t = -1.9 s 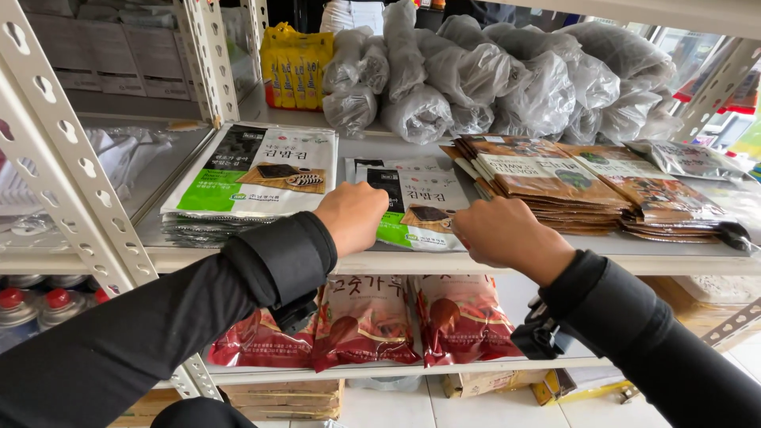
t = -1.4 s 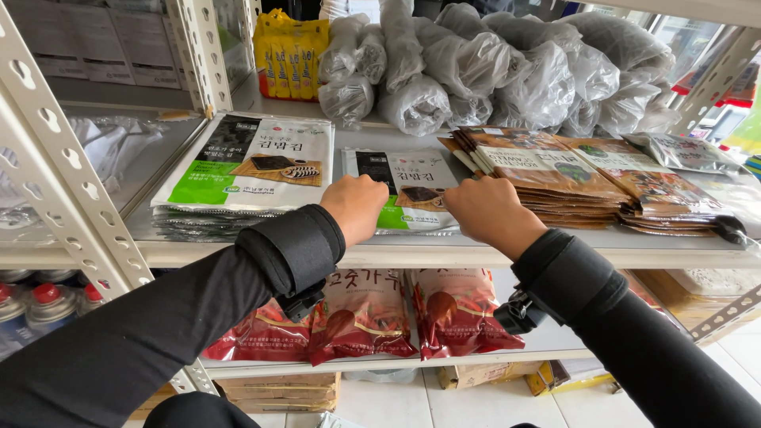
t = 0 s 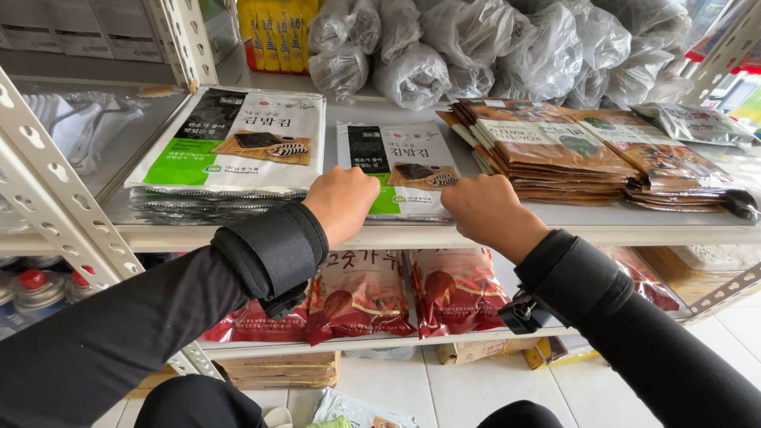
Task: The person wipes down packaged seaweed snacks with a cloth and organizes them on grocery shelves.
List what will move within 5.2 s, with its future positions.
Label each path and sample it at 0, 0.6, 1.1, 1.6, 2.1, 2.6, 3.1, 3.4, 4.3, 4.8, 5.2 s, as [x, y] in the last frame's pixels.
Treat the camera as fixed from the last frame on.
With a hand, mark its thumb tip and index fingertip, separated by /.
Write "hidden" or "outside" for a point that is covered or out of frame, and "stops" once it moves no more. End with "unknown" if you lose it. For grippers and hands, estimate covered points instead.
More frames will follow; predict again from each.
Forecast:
white and green seaweed packet: [363, 416] [363, 416] [363, 416] [363, 416] [363, 416] [363, 416] [367, 424] [366, 425] [373, 410] [386, 359] [374, 350]
light green cloth: [331, 423] [331, 423] [331, 423] [331, 423] [363, 415] [389, 385] [387, 389] [388, 389] [385, 385] [397, 353] [412, 344]
left hand: [354, 201]/[357, 201] [356, 266]/[349, 255] [346, 371]/[346, 365] [336, 400]/[337, 387] [336, 413]/[341, 387] [331, 414]/[333, 388] [329, 405]/[333, 384] [329, 403]/[329, 388] [365, 401]/[363, 396] [379, 364]/[377, 357] [351, 358]/[347, 360]
right hand: [469, 214]/[467, 212] [442, 270]/[450, 256] [370, 392]/[372, 382] outside outside [396, 410]/[393, 410] [396, 415]/[393, 417] [397, 414]/[393, 417] [382, 404]/[386, 365] [398, 353]/[406, 333] [410, 355]/[422, 328]

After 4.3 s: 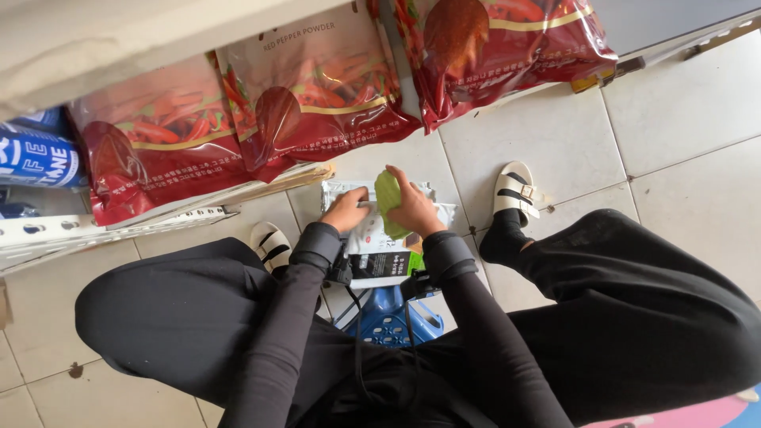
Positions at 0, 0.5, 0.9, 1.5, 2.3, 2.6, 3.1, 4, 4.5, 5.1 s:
white and green seaweed packet: [380, 235] [396, 219] [388, 238] [353, 270] [331, 250] [400, 228] [365, 270] hidden hidden [372, 249]
light green cloth: [390, 202] [411, 196] [450, 201] [446, 197] [492, 208] [362, 264] [394, 248] [335, 281] [351, 285] [416, 220]
left hand: [369, 207]/[366, 200] [380, 210]/[374, 199] [329, 260]/[325, 260] [258, 318]/[258, 315] [300, 280]/[309, 258] [343, 301]/[350, 273] [328, 304]/[338, 279] unknown
right hand: [390, 213]/[387, 167] [407, 196]/[415, 159] [432, 224]/[451, 179] [428, 230]/[451, 181] [474, 238]/[511, 174] [347, 307]/[358, 259] [380, 291]/[389, 236] [318, 340]/[322, 309] [327, 318]/[375, 291] [389, 273]/[426, 236]

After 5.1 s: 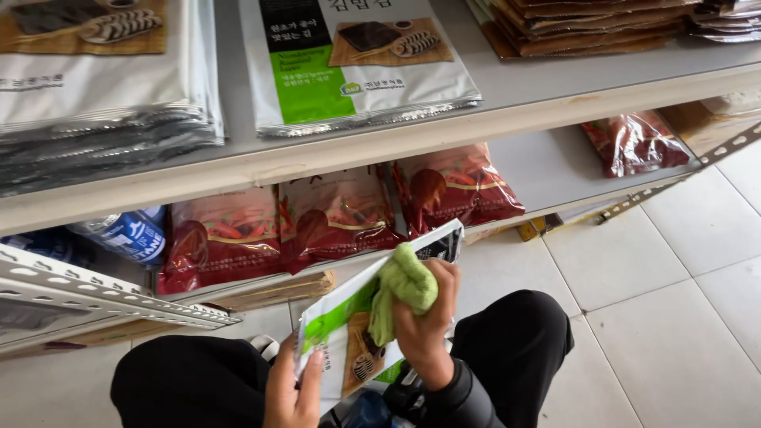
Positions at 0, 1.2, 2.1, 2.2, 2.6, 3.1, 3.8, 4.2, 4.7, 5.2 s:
white and green seaweed packet: [369, 321] [309, 288] [345, 292] [352, 301] [354, 300] [332, 344] [369, 311] [361, 319] [348, 315] [358, 327]
light green cloth: [402, 289] [364, 427] [330, 357] [343, 355] [337, 361] [347, 331] [361, 331] [343, 345] [351, 355] [367, 315]
left hand: [322, 355]/[317, 325] [287, 332]/[276, 284] [326, 371]/[330, 316] [326, 361]/[332, 315] [329, 363]/[348, 325] [248, 380]/[321, 315] [340, 382]/[347, 336] [246, 354]/[325, 310] [315, 353]/[342, 307] [359, 386]/[345, 313]
right hand: [384, 309]/[407, 277] [366, 423]/[364, 399] [320, 357]/[332, 323] [329, 351]/[342, 324] [326, 361]/[337, 329] [346, 343]/[349, 300] [350, 335]/[361, 302] [333, 358]/[340, 320] [345, 371]/[349, 327] [362, 321]/[367, 285]

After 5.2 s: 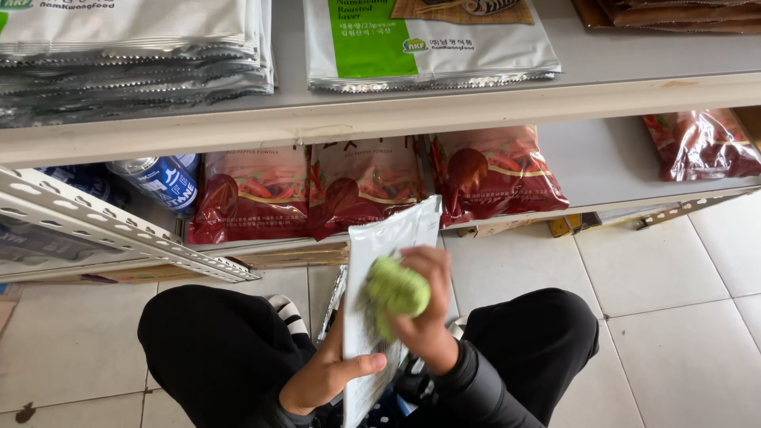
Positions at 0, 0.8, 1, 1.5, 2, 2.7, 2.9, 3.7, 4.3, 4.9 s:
white and green seaweed packet: [383, 303] [287, 301] [295, 300] [329, 276] [387, 206] [516, 51] [493, 63] [434, 10] [423, 3] [425, 12]
light green cloth: [395, 292] [388, 184] [383, 167] [406, 189] stops
left hand: [379, 361]/[371, 287] [264, 345]/[274, 309] [259, 341]/[277, 306] [327, 337]/[317, 276] [349, 340]/[328, 307] [412, 296]/[386, 258] [360, 202]/[372, 192] [370, 61]/[375, 56] [363, 50]/[366, 51] [358, 75]/[367, 73]
right hand: [390, 298]/[400, 263] [384, 187]/[405, 152] [367, 181]/[394, 138] [356, 377]/[343, 291] unknown

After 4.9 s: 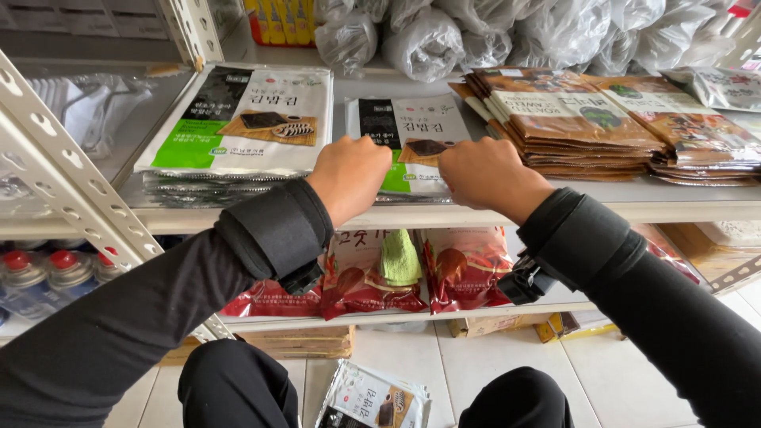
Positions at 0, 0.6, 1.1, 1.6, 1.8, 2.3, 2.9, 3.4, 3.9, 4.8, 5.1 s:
white and green seaweed packet: [410, 145] [410, 150] [415, 155] [409, 152] [396, 152] stops
white and green seaweed packet: [372, 402] [372, 402] [372, 402] hidden hidden hidden hidden hidden hidden [379, 331] [389, 310]
light green cloth: [400, 258] [400, 258] [400, 258] [400, 258] [400, 258] [392, 244] [387, 248] [387, 258] [386, 252] [420, 258] [373, 283]
left hand: [364, 173]/[369, 172] [357, 185]/[359, 185] [360, 187]/[360, 187] [358, 186]/[359, 184] [381, 221]/[377, 208] [372, 274]/[383, 249] [343, 346]/[357, 329] unknown
right hand: [460, 187]/[461, 181] [458, 184]/[464, 182] [462, 196]/[463, 188] [458, 199]/[462, 189] [443, 203]/[453, 186] [379, 271]/[386, 241] [379, 262]/[390, 236] [378, 268]/[386, 240] [379, 268]/[385, 238] [411, 280]/[424, 246] [359, 308]/[379, 267]

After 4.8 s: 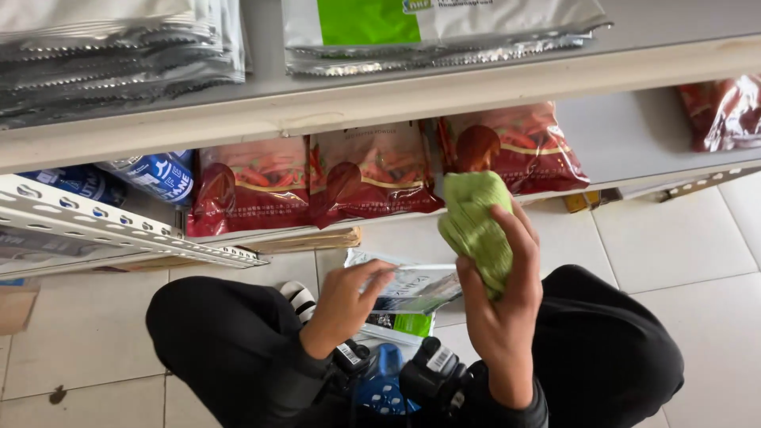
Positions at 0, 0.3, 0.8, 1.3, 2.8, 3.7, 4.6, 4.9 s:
white and green seaweed packet: [404, 289] [418, 274] [412, 281] [425, 278] [370, 286] [366, 307] [371, 283] [367, 280]
light green cloth: [478, 226] [406, 272] [406, 273] [408, 271] [490, 273] [440, 290] [456, 259] [402, 267]
left hand: [392, 277]/[395, 271] [383, 288]/[389, 280] [353, 293]/[366, 277] [353, 290]/[361, 276] [369, 294]/[381, 279] [364, 304]/[376, 292] [326, 299]/[327, 284] [369, 298]/[354, 277]
right hand: [461, 258]/[489, 211] [385, 307]/[413, 246] [406, 299]/[409, 253] [400, 301]/[396, 250] [489, 298]/[514, 248] [433, 324]/[441, 272] [437, 282]/[445, 242] [401, 284]/[391, 259]

